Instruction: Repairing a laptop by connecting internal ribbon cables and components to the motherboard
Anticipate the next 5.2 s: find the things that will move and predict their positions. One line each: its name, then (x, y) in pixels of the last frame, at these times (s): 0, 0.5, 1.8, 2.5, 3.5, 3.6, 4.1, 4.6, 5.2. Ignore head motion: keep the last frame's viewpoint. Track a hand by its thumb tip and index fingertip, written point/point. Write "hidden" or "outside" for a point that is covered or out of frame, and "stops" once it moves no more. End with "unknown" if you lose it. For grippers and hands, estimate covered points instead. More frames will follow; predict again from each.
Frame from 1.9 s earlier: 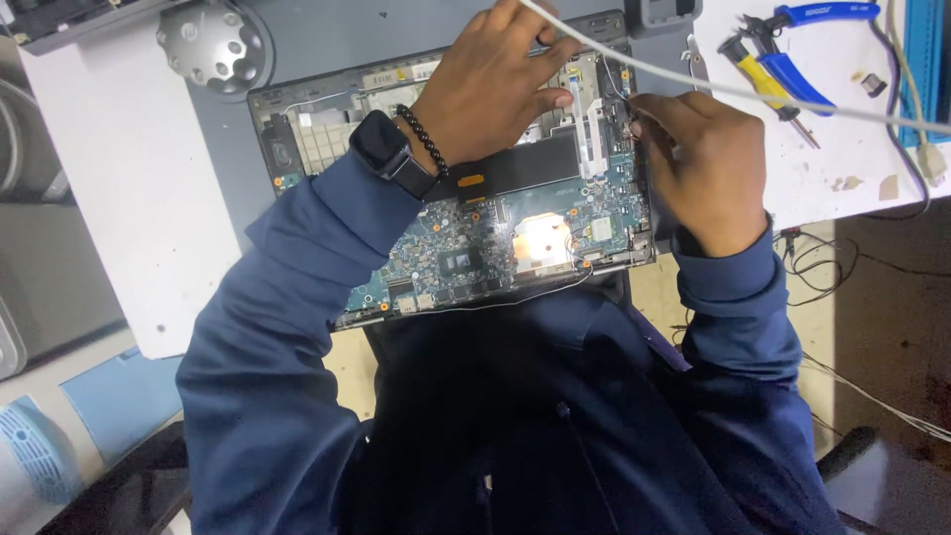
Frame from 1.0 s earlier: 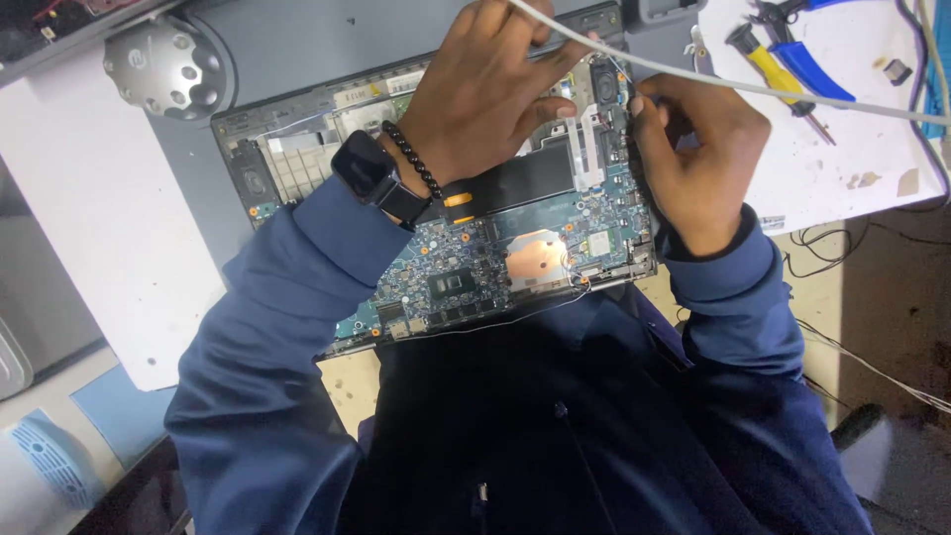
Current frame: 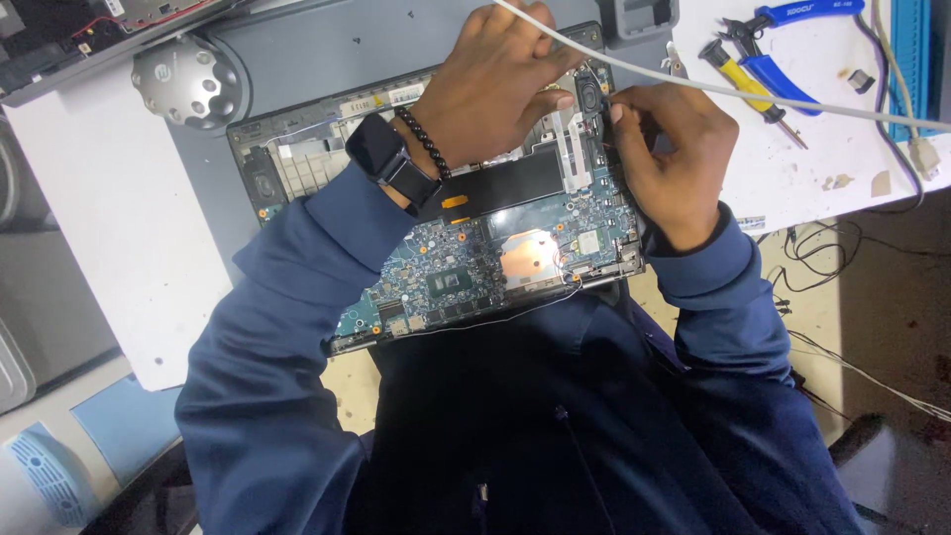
thin blue-white speaker cable with connector: (597, 77) (587, 86) (583, 83) (587, 82) (602, 87) (601, 91) (574, 90) (593, 81) (590, 70)
left hand: (575, 98)/(576, 60) (573, 105)/(577, 63) (574, 109)/(583, 58) (563, 84)/(569, 64) (538, 73)/(578, 57) (537, 72)/(578, 51) (542, 79)/(575, 60) (533, 74)/(587, 32) (519, 74)/(594, 27)
right hand: (625, 105)/(617, 105) (604, 111)/(608, 99) (598, 120)/(586, 114) (614, 115)/(606, 114) (651, 105)/(641, 104) (650, 106)/(640, 105) (590, 129)/(583, 125) (613, 102)/(612, 104) (629, 115)/(605, 89)

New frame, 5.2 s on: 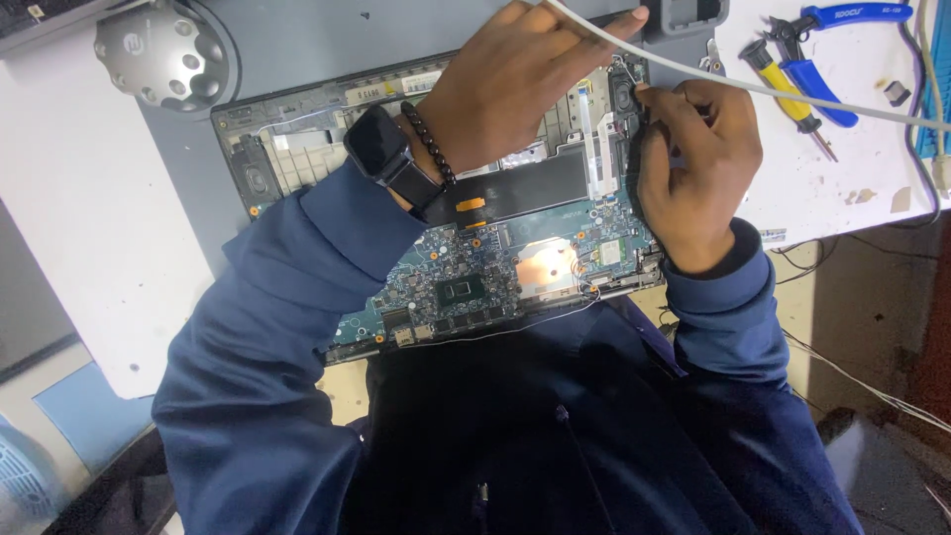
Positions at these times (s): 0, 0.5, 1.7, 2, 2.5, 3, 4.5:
thin blue-white speaker cable with connector: (627, 68) (636, 71) (645, 76) (648, 94) (659, 117) (672, 99) (668, 103)
left hand: (544, 66)/(639, 21) (564, 68)/(643, 24) (582, 79)/(632, 67) (589, 80)/(633, 68) (599, 81)/(635, 65) stops
right hand: (665, 122)/(643, 91) (676, 127)/(645, 85) (679, 125)/(658, 83) (666, 126)/(653, 125) (665, 183)/(664, 166) (667, 165)/(659, 145) (651, 168)/(665, 162)

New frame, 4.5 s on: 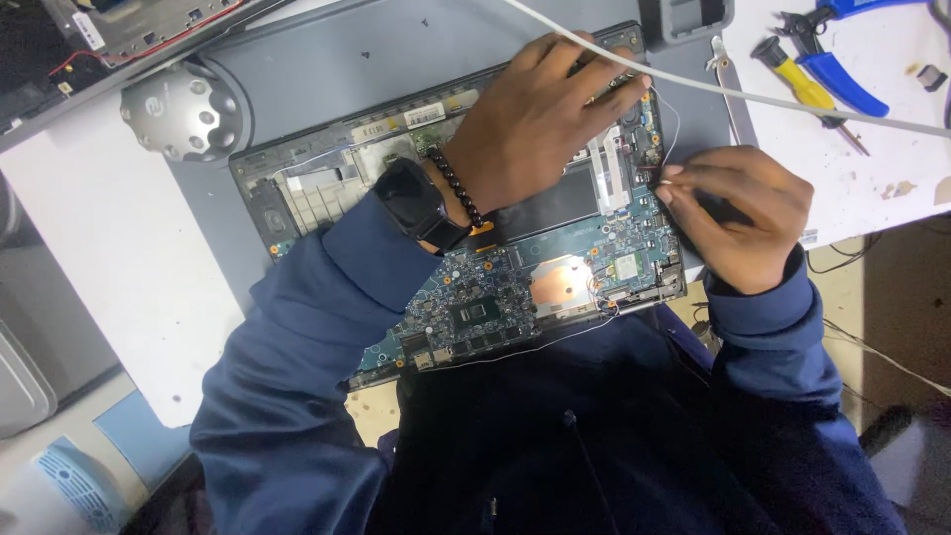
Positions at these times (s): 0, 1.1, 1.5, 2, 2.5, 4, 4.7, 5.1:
left hand: (605, 103)/(643, 79) (606, 108)/(646, 65) (613, 105)/(644, 65) (604, 102)/(639, 67) (606, 97)/(641, 65) (611, 185)/(561, 217) (599, 199)/(569, 246) (589, 212)/(565, 241)
right hand: (661, 182)/(675, 177) (705, 157)/(730, 150) (681, 162)/(711, 163) (669, 172)/(683, 169) (676, 179)/(691, 178) (678, 169)/(714, 163) (687, 160)/(724, 153) (686, 161)/(725, 153)

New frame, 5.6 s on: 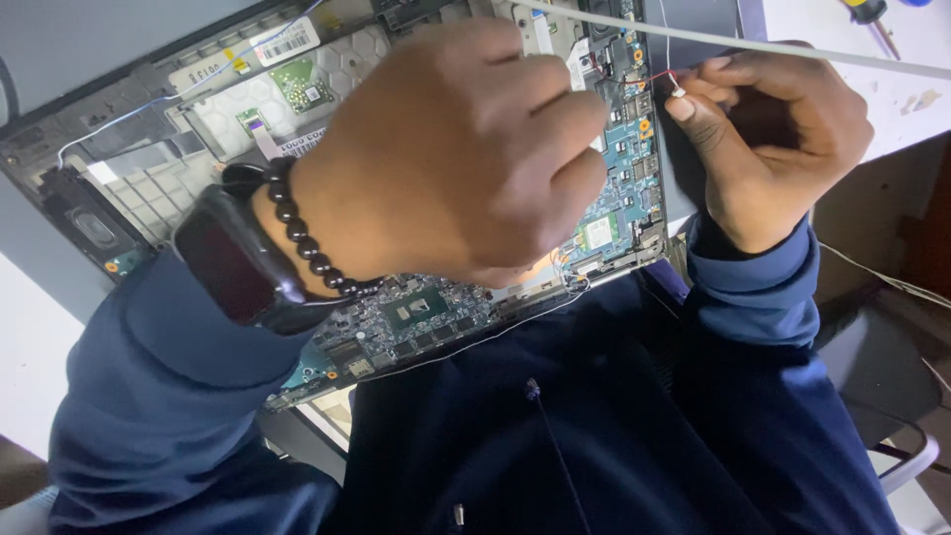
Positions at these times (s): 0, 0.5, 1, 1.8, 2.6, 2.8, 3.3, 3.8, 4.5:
thin blue-white speaker cable with connector: (666, 24) (669, 22) (666, 23) (643, 31) outside outside outside outside outside
left hand: (559, 119)/(507, 190) (563, 107)/(506, 171) (562, 101)/(503, 158) (530, 80)/(529, 111) (537, 99)/(545, 105) (544, 97)/(544, 106) (553, 101)/(547, 102) (619, 114)/(639, 103) (603, 131)/(621, 131)
right hand: (671, 86)/(723, 71) (665, 83)/(718, 71) (662, 85)/(716, 70) (668, 94)/(698, 75) (657, 104)/(688, 87) (657, 102)/(685, 88) (650, 107)/(685, 97) (652, 122)/(676, 107) (708, 93)/(755, 96)

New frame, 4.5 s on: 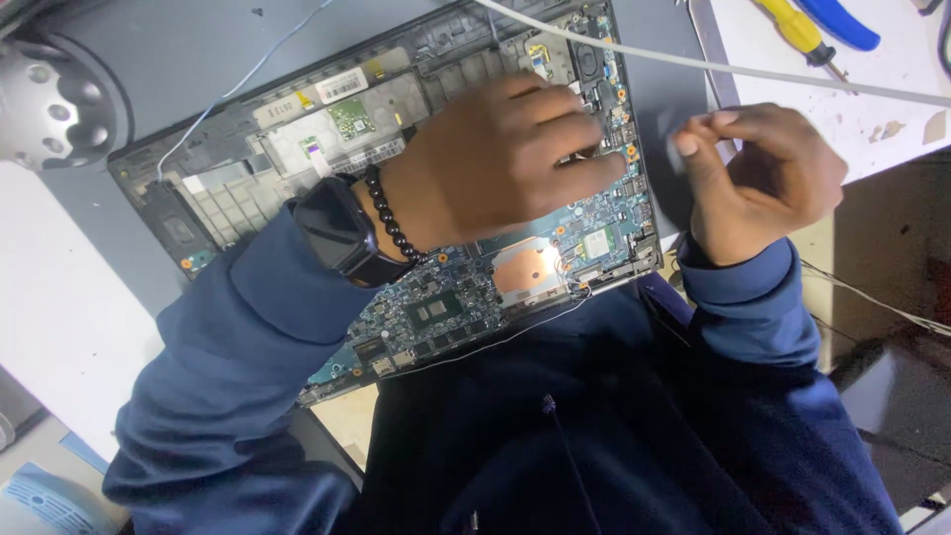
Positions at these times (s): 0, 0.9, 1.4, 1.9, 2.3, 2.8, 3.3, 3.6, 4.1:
thin blue-white speaker cable with connector: (493, 30) (492, 36) (502, 33) (503, 33) (240, 83) (240, 85) (230, 93) stops
left hand: (593, 156)/(607, 155) (581, 148)/(558, 171) (586, 127)/(562, 154) (586, 117)/(549, 156) (597, 134)/(565, 162) (595, 145)/(556, 170) (595, 154)/(586, 154) stops
right hand: (681, 126)/(720, 128) (666, 131)/(705, 135) (651, 142)/(662, 142) (710, 136)/(688, 160) (709, 171)/(658, 189) (702, 226)/(645, 207) (715, 235)/(648, 224) (706, 237)/(644, 221) (716, 241)/(650, 229)

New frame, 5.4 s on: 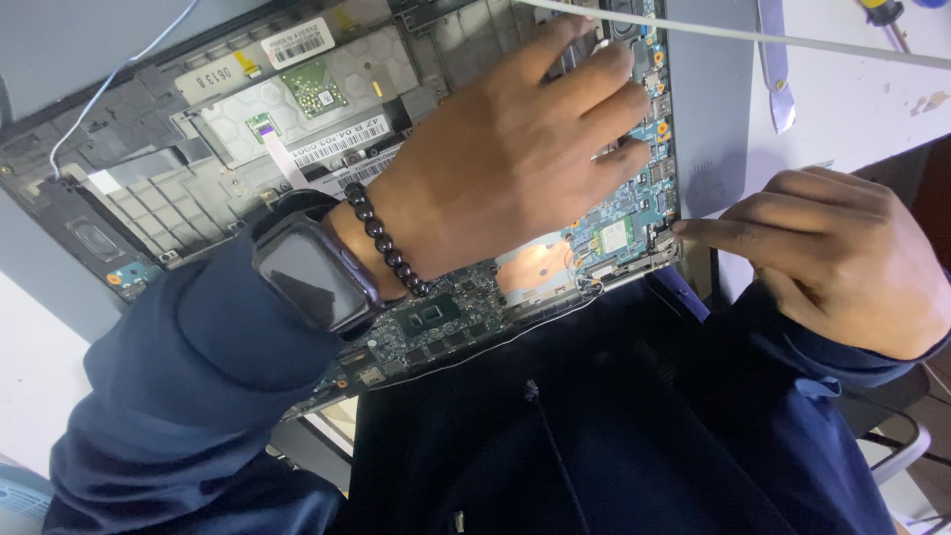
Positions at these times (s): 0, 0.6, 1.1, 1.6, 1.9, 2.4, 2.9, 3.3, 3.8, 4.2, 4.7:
thin blue-white speaker cable with connector: (149, 48) (133, 37) outside outside (468, 13) (474, 28) (521, 54) (525, 41) (521, 39) outside outside
left hand: (626, 125)/(605, 143) (631, 70)/(593, 64) (626, 82)/(619, 103) (630, 136)/(611, 150) (629, 145)/(615, 151) (630, 188)/(572, 223) (593, 196)/(621, 176) (612, 183)/(610, 185) (625, 151)/(598, 200) (631, 160)/(597, 188) (625, 174)/(605, 160)
right hand: (753, 226)/(686, 226) (739, 121)/(713, 120) (699, 110)/(696, 89) (663, 163)/(646, 157) (660, 180)/(641, 175) (667, 140)/(651, 149) (647, 157)/(648, 156) (650, 170)/(650, 171) (665, 178)/(650, 174) (638, 173)/(653, 155) (634, 167)/(642, 161)

